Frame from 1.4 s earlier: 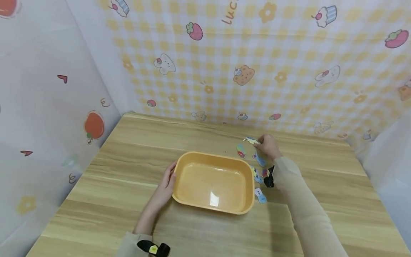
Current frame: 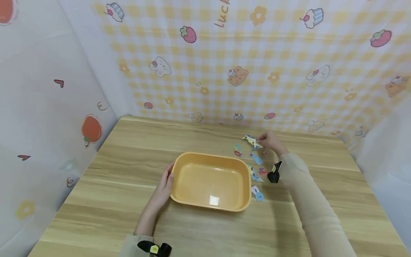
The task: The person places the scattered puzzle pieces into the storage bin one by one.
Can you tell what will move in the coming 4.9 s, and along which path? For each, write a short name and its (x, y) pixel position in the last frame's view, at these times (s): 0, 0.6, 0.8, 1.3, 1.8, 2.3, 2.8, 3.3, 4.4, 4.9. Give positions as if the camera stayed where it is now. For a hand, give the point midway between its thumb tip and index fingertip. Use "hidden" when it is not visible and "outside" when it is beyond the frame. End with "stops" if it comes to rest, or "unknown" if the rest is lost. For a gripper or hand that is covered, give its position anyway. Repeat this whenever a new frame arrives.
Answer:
long yellow and blue puzzle piece: (252, 141) (257, 143) (258, 143) (258, 145) (255, 147) (252, 147) (247, 148) (241, 150) (230, 158) (224, 164)
right hand: (254, 142) (260, 144) (261, 145) (261, 147) (259, 149) (255, 148) (252, 150) (247, 151) (235, 159) (229, 165)

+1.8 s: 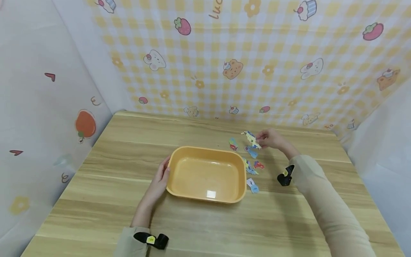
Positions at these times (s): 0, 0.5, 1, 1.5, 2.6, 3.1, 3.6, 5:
long yellow and blue puzzle piece: (251, 139) (247, 139) (243, 141) (237, 143) (227, 150) (221, 157) (220, 162) (222, 169)
right hand: (255, 141) (251, 141) (248, 142) (243, 143) (231, 151) (225, 158) (223, 162) (222, 165)

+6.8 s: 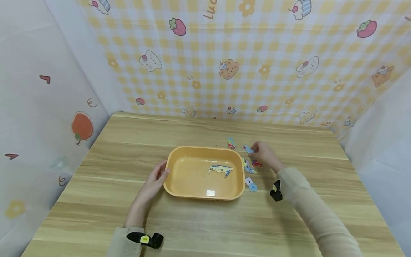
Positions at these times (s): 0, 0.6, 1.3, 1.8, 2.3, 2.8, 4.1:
light blue puzzle piece with red tip: (249, 150) (248, 150) (244, 142) (237, 140) (228, 142) (217, 147) (199, 164)
right hand: (249, 153) (250, 151) (246, 143) (239, 141) (229, 142) (218, 148) (200, 163)

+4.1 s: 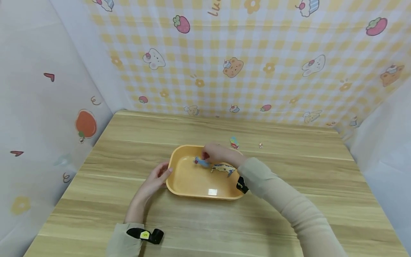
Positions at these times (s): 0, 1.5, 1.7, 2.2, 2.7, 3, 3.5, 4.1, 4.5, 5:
right hand: (202, 162) (199, 165) (201, 164) (203, 159) (213, 151) (219, 146) (226, 141) (234, 139) (234, 144) (232, 147)

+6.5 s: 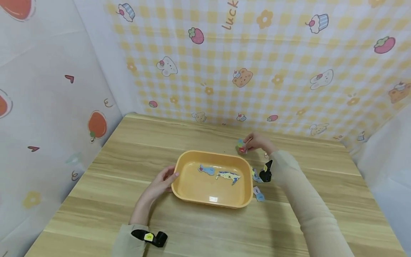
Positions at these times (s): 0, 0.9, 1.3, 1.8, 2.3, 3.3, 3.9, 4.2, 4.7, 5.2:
green and red puzzle piece: (241, 146) (243, 147) (246, 147) (248, 149) (243, 150) (228, 153) (219, 157) (214, 160) (207, 164) (198, 168)
right hand: (242, 146) (244, 146) (247, 147) (248, 149) (243, 150) (229, 153) (219, 157) (215, 161) (207, 164) (198, 168)

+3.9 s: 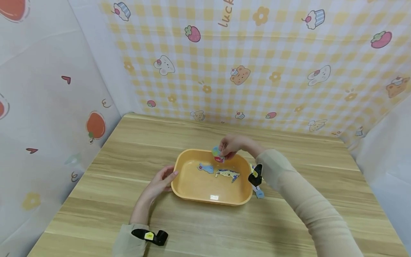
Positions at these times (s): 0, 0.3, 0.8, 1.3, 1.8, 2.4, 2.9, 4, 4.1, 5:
green and red puzzle piece: (218, 155) (214, 158) (206, 162) (198, 166) (192, 169) stops
right hand: (218, 155) (214, 159) (207, 163) (198, 167) (191, 170) (190, 171) (197, 165) (222, 151) (226, 150) (249, 147)

